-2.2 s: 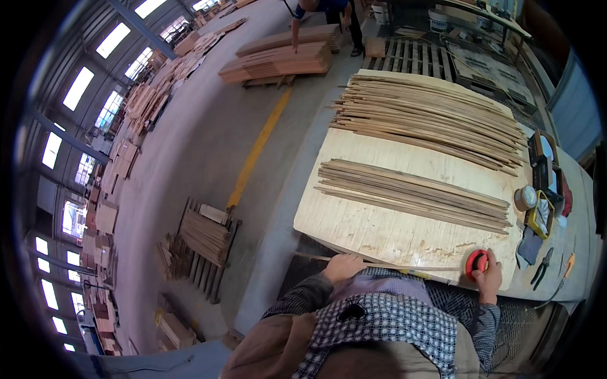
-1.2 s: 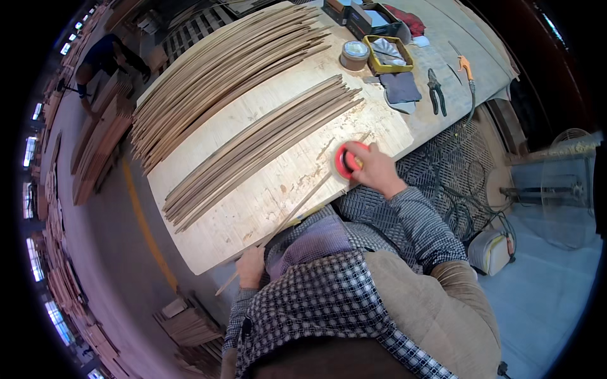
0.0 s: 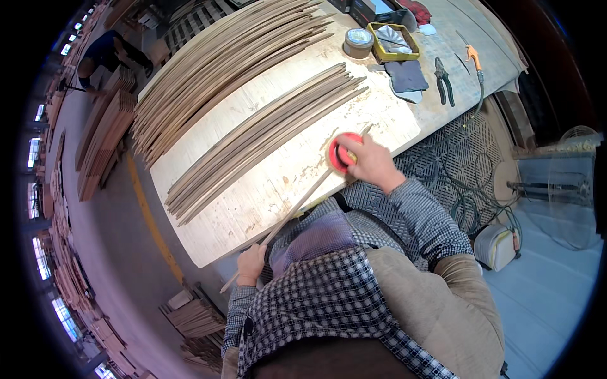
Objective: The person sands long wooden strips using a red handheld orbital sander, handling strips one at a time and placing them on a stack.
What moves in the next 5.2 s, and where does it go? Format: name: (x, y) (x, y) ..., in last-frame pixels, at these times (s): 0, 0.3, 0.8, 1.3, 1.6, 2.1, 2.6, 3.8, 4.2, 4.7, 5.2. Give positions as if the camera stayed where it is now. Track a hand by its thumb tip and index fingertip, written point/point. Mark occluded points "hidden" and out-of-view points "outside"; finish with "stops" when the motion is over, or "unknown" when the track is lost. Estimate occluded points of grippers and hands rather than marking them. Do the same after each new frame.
red handheld orbital sander: (345, 153) (353, 145) (344, 153) (308, 195) (353, 138) (356, 137) (355, 139) (349, 150) (361, 137) (304, 196) (360, 144)
right hand: (353, 163)/(341, 140) (358, 160)/(349, 132) (350, 165)/(339, 139) (314, 210)/(297, 196) (365, 150)/(353, 126) (357, 147)/(354, 139) (357, 145)/(354, 134) (359, 162)/(345, 141) (368, 148)/(357, 125) (313, 207)/(294, 195) (365, 155)/(356, 131)

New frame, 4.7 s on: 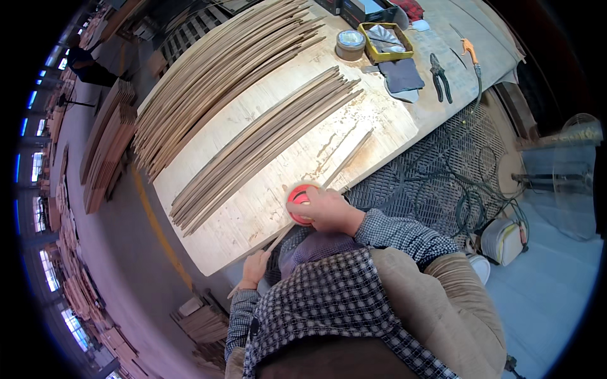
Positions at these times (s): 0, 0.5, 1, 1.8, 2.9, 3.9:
red handheld orbital sander: (303, 204) (357, 148) (362, 141) (309, 193) (326, 173) (349, 139)
long thin wooden strip: (294, 221) (302, 211) (304, 207) (296, 217) (301, 208) (297, 214)
right hand: (313, 214)/(293, 203) (363, 159)/(353, 136) (364, 155)/(357, 129) (315, 205)/(298, 192) (334, 186)/(318, 169) (351, 152)/(346, 137)

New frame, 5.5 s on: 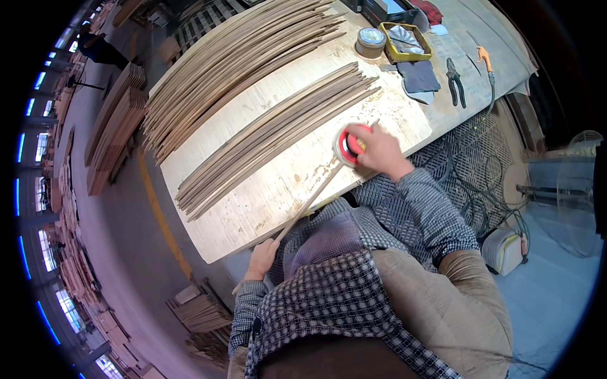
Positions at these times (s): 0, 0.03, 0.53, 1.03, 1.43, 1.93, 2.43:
red handheld orbital sander: (353, 145) (349, 151) (332, 173) (317, 189) (354, 156) (386, 132) (374, 147)
long thin wooden strip: (304, 207) (304, 206) (305, 211) (301, 207) (307, 202) (294, 180) (272, 166)
left hand: (276, 241)/(273, 246) (276, 241)/(274, 247) (276, 244)/(275, 254) (276, 238)/(270, 242) (275, 240)/(269, 244) (264, 227)/(261, 226) (254, 183)/(252, 184)
right hand: (363, 154)/(351, 132) (356, 162)/(344, 141) (338, 186)/(322, 168) (327, 200)/(310, 187) (358, 167)/(345, 148) (396, 145)/(397, 107) (383, 159)/(374, 122)

